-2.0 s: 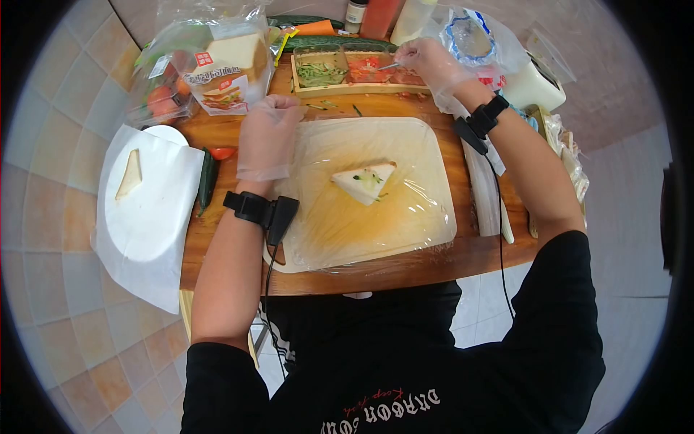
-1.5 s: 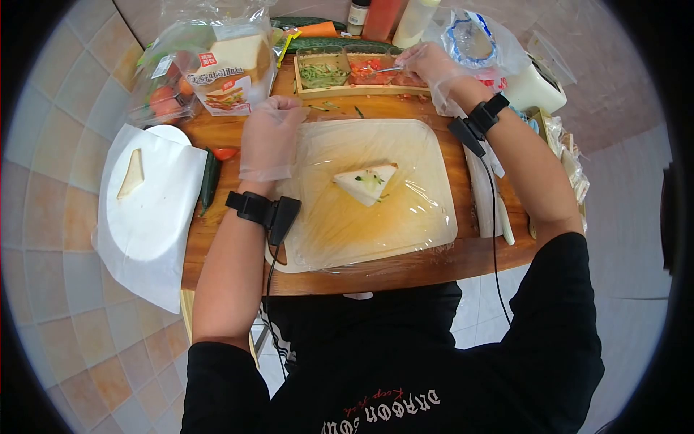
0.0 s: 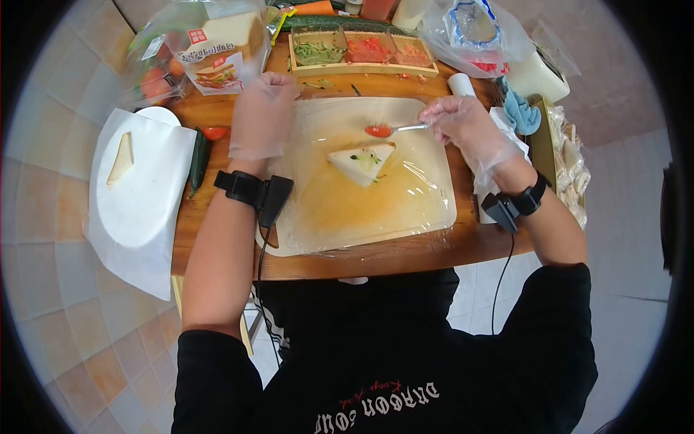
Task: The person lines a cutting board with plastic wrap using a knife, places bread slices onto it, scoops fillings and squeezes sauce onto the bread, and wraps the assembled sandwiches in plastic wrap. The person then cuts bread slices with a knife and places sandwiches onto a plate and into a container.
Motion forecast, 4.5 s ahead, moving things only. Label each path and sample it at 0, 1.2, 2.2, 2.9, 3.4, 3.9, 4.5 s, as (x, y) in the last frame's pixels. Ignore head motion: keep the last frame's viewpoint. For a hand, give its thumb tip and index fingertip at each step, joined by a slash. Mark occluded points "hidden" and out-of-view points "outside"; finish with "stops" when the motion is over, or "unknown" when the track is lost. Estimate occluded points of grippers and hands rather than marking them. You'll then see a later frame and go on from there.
small metal spoon: (399, 128) (390, 149) (420, 53) (396, 156) (395, 156) (394, 157) (419, 93)
spoonful of red tomato pieces: (377, 131) (369, 157) stops
left hand: (295, 86)/(291, 87) (294, 85)/(291, 86) (255, 67)/(287, 57) (270, 67)/(294, 60) (277, 65)/(297, 62) stops
right hand: (426, 120)/(419, 121) (431, 164)/(419, 149) (447, 53)/(440, 50) (434, 184)/(425, 177) (427, 183)/(419, 169) (421, 179)/(416, 166) (450, 123)/(445, 105)

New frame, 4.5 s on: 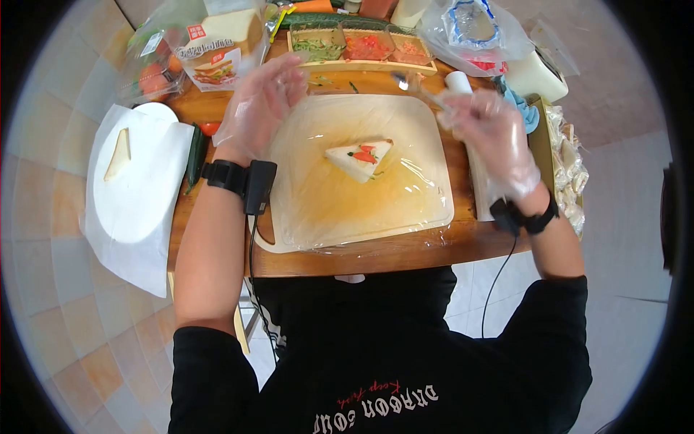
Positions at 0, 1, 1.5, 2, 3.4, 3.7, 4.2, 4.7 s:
small metal spoon: (418, 90) (421, 54) (421, 55) (425, 54) (427, 55) (389, 135) (383, 145) (382, 149)
spoonful of diced pink ham: hidden hidden (404, 55) (406, 52) (408, 50) (367, 134) (360, 145) (360, 150)
right hand: (448, 120)/(443, 102) (437, 55)/(437, 53) (442, 58)/(437, 57) (446, 58)/(443, 59) (455, 62)/(448, 59) (420, 132)/(413, 131) (411, 151)/(411, 147) (420, 170)/(405, 151)

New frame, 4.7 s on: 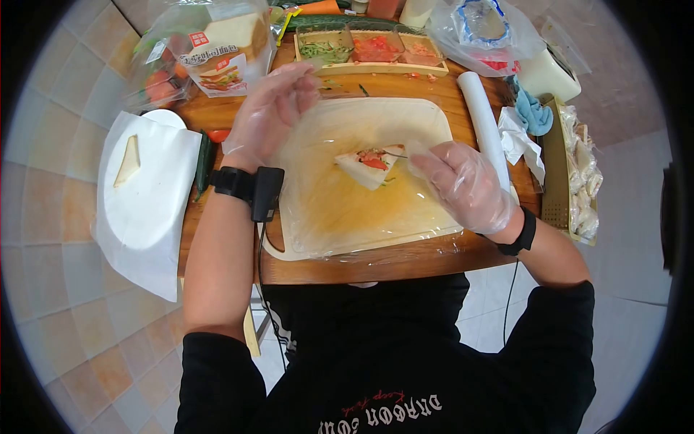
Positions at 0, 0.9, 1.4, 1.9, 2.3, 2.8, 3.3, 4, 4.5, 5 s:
small metal spoon: (393, 155) (401, 161) (405, 159) (403, 166) (400, 168) (403, 166) (409, 167) (410, 164) (408, 167) (413, 164)
right hand: (432, 176)/(416, 157) (449, 192)/(424, 170) (448, 192)/(435, 177) (443, 202)/(431, 190) (432, 201)/(423, 188) (436, 201)/(430, 192) (441, 200)/(436, 194) (442, 198)/(437, 191) (440, 202)/(434, 195) (446, 199)/(441, 193)

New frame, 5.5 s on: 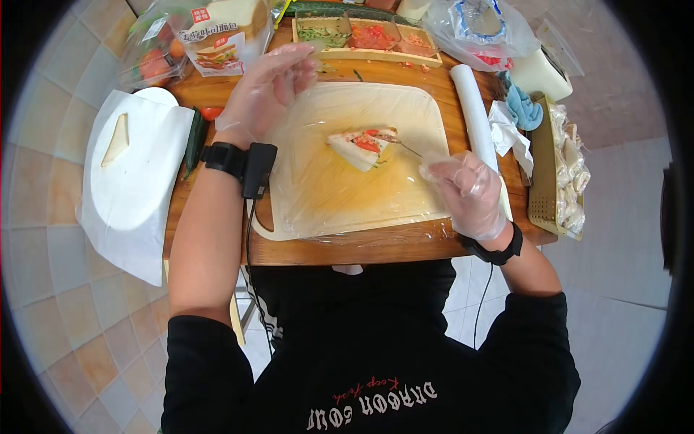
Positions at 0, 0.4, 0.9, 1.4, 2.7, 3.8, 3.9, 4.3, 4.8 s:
small metal spoon: (404, 146) (407, 140) (411, 136) (407, 131) (405, 128) hidden hidden hidden hidden
white sauce squeeze bottle: (414, 9) (414, 9) (414, 9) (414, 9) (414, 9) (414, 9) (414, 9) outside hidden
right hand: (438, 177)/(435, 171) (443, 166)/(440, 162) (449, 157)/(446, 151) (439, 137)/(433, 128) (437, 130)/(436, 129) (446, 20)/(455, 20) outside/(444, 1) outside outside

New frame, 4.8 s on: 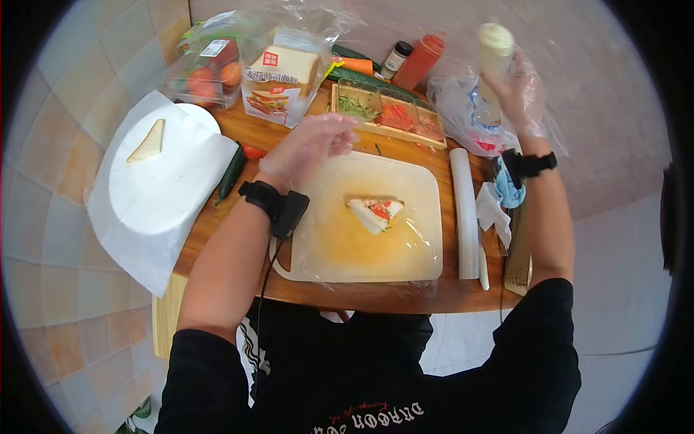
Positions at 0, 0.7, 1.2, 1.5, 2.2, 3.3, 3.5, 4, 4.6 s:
white sauce squeeze bottle: (493, 71) (479, 161) (467, 161) (496, 81) (450, 78) (504, 104) stops
triangular bread slice: (149, 142) (149, 142) (149, 142) (149, 142) (149, 142) (149, 142) (154, 138) (148, 132) (320, 166)
left hand: (341, 126)/(353, 125) (341, 121)/(352, 121) (339, 122)/(350, 122) (344, 123)/(357, 125) (346, 128)/(356, 126) (147, 150)/(139, 154) (147, 150)/(140, 150) (139, 142)/(133, 135) (284, 162)/(278, 150)
right hand: (489, 62)/(501, 48) (455, 150)/(432, 133) (468, 158)/(444, 134) (486, 82)/(490, 71) (437, 76)/(444, 74) (458, 279)/(454, 275) (458, 281)/(454, 277) (464, 275)/(460, 273) (455, 245)/(454, 221)

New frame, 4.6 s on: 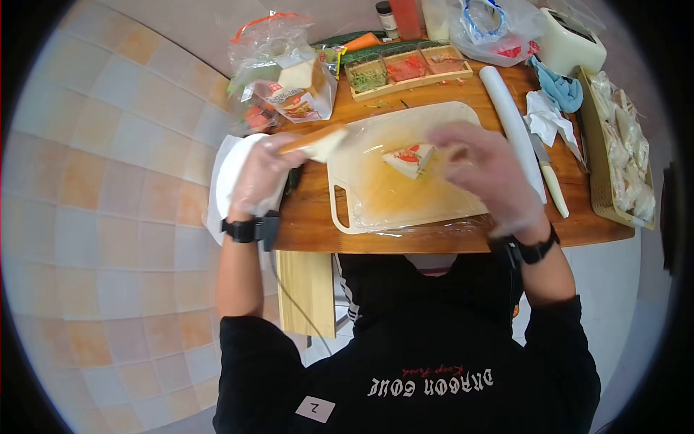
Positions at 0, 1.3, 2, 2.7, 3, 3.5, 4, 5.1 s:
triangular bread slice: (319, 143) (404, 150) (405, 149) (402, 156) stops
left hand: (299, 151)/(298, 144) (385, 156)/(385, 144) (392, 164)/(402, 147) (386, 167)/(395, 155) (389, 177)/(396, 165) (392, 180)/(397, 165) (379, 167)/(399, 160) (358, 235)/(363, 214)
right hand: (446, 165)/(435, 142) (423, 148)/(423, 141) (428, 152)/(425, 138) (434, 184)/(410, 151) (433, 194)/(410, 158) (433, 195)/(411, 159) (435, 172)/(413, 158) (436, 169)/(414, 156)

